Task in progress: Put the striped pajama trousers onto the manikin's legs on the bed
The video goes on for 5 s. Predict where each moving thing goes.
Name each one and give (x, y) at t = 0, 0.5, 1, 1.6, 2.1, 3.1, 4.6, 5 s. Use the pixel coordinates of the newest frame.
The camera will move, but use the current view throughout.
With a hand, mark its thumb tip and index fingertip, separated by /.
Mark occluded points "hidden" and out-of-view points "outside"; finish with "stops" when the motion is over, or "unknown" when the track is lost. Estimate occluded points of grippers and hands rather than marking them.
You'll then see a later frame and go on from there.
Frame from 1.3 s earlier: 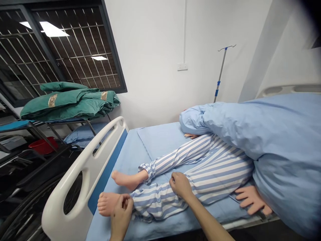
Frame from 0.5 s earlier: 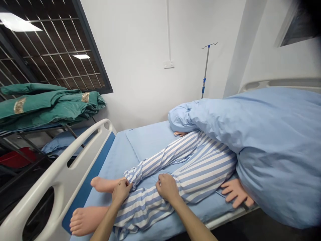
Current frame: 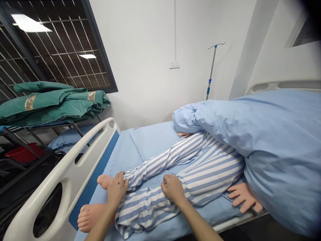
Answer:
blue and white striped pajama trousers: (193, 173) (190, 171) (186, 172) (181, 172) (185, 168) (194, 168) (192, 165) (194, 165)
left hand: (125, 178)/(125, 174) (139, 171)/(140, 170) (140, 172)/(138, 171) (139, 172)/(138, 172) (135, 166)/(134, 162) (139, 160)/(142, 164) (152, 150)/(154, 156) (152, 150)/(153, 157)
right hand: (165, 181)/(166, 182) (165, 181)/(165, 182) (165, 182)/(164, 184) (135, 167)/(138, 171) (135, 161)/(139, 164) (141, 155)/(144, 158) (156, 144)/(157, 150) (160, 141)/(162, 147)

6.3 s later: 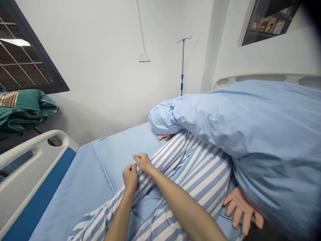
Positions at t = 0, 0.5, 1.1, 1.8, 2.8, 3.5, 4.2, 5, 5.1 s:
blue and white striped pajama trousers: (180, 179) (179, 179) (180, 175) (180, 177) (180, 190) (174, 193) (176, 188) stops
left hand: (135, 165)/(134, 172) (137, 166)/(134, 173) (151, 151)/(152, 157) (151, 152)/(153, 160) (95, 198)/(89, 212) (89, 202)/(92, 210) (91, 194)/(94, 204) (98, 196)/(100, 206) (98, 196)/(99, 207)
right hand: (136, 154)/(140, 160) (146, 151)/(150, 156) (151, 143)/(152, 151) (153, 135)/(156, 142) (157, 140)/(159, 148) (89, 187)/(95, 199) (98, 186)/(101, 198) (96, 180)/(103, 190) (103, 174)/(109, 184)

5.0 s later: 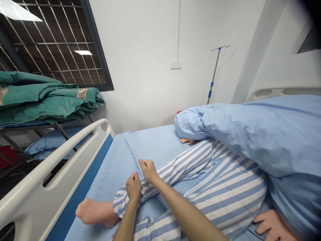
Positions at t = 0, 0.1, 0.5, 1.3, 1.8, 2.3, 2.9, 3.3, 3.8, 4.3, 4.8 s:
blue and white striped pajama trousers: (206, 187) (206, 188) (206, 185) (205, 184) (205, 183) (207, 181) (206, 181) (206, 184) (204, 183) (207, 181) (207, 185)
left hand: (136, 174)/(138, 182) (137, 174)/(137, 182) (139, 174)/(138, 182) (151, 167)/(151, 174) (151, 168)/(151, 175) (156, 158)/(156, 165) (161, 156)/(165, 166) (162, 157)/(164, 167) (164, 158)/(164, 166) (172, 153)/(174, 158) (174, 157)/(175, 161)
right hand: (141, 160)/(144, 170) (145, 157)/(148, 166) (151, 161)/(154, 170) (155, 159)/(156, 168) (160, 153)/(164, 161) (162, 154)/(165, 162) (165, 155)/(167, 161) (173, 144)/(175, 150) (176, 148)/(178, 154) (179, 144)/(179, 152) (183, 141)/(186, 148)

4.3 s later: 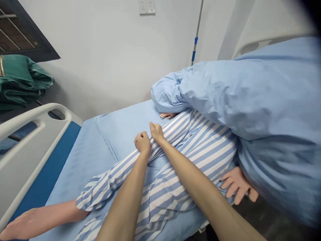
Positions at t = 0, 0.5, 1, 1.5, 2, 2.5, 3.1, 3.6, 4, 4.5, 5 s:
blue and white striped pajama trousers: (181, 155) (180, 159) (178, 163) (177, 167) (173, 166) (173, 168) (170, 165) (171, 159) (171, 163) (178, 160) (180, 159)
left hand: (144, 133)/(146, 139) (147, 136)/(149, 141) (139, 139)/(139, 145) (88, 164)/(89, 174) (91, 175)/(94, 182) (88, 175)/(97, 178) (75, 167)/(84, 173) (90, 168)/(101, 170) (90, 168)/(102, 171) (92, 165)/(99, 170) (110, 155)/(117, 159)
right hand: (151, 122)/(152, 131) (154, 118)/(158, 125) (162, 119)/(164, 126) (161, 119)/(164, 126) (149, 128)/(152, 133) (90, 166)/(95, 174) (95, 162)/(98, 172) (97, 161)/(100, 169) (102, 152)/(107, 160) (113, 150)/(118, 158) (115, 148)/(119, 156)

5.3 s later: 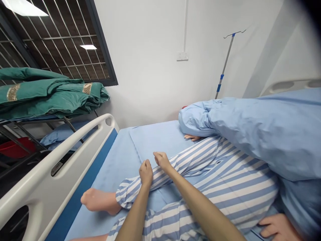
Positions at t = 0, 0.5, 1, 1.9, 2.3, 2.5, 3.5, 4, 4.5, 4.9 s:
blue and white striped pajama trousers: (211, 182) (210, 179) (211, 180) (206, 181) (207, 180) (207, 178) (205, 177) (206, 180) (205, 184) (204, 185)
left hand: (147, 159)/(150, 165) (151, 160)/(151, 167) (153, 150)/(156, 157) (159, 156)/(158, 161) (160, 156)/(158, 161) (166, 148)/(165, 153) (177, 152)/(173, 157) (175, 153)/(173, 158) (130, 176)/(127, 185) (130, 177)/(130, 185)
right hand: (154, 151)/(157, 159) (161, 149)/(164, 156) (162, 150)/(164, 157) (177, 141)/(182, 148) (174, 143)/(179, 149) (175, 142)/(179, 149) (189, 135)/(192, 142) (192, 138)/(194, 143) (190, 140)/(193, 144) (167, 168)/(173, 175)

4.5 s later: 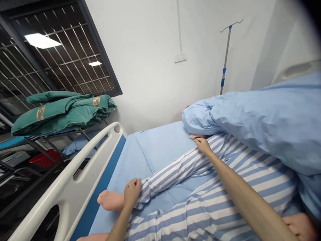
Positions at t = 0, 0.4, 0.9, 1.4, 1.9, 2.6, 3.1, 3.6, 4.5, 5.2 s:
blue and white striped pajama trousers: (213, 184) (211, 184) (210, 195) (209, 196) (208, 201) (199, 192) (206, 190) (207, 187) (212, 185) (209, 181)
left hand: (139, 179)/(137, 187) (140, 180)/(140, 188) (136, 191)/(133, 197) (136, 205)/(132, 217) (141, 214)/(138, 227) (144, 210)/(140, 224) (183, 195)/(181, 210) (187, 200)/(187, 213) (217, 187)/(216, 200) (216, 182)/(223, 191)
right hand: (195, 140)/(199, 144) (173, 170)/(179, 176) (137, 209)/(142, 220) (142, 203)/(145, 214) (142, 208)/(148, 219) (181, 194)/(189, 207) (187, 191)/(190, 204) (189, 187)/(194, 201) (216, 178)/(223, 189) (217, 175)/(223, 186)

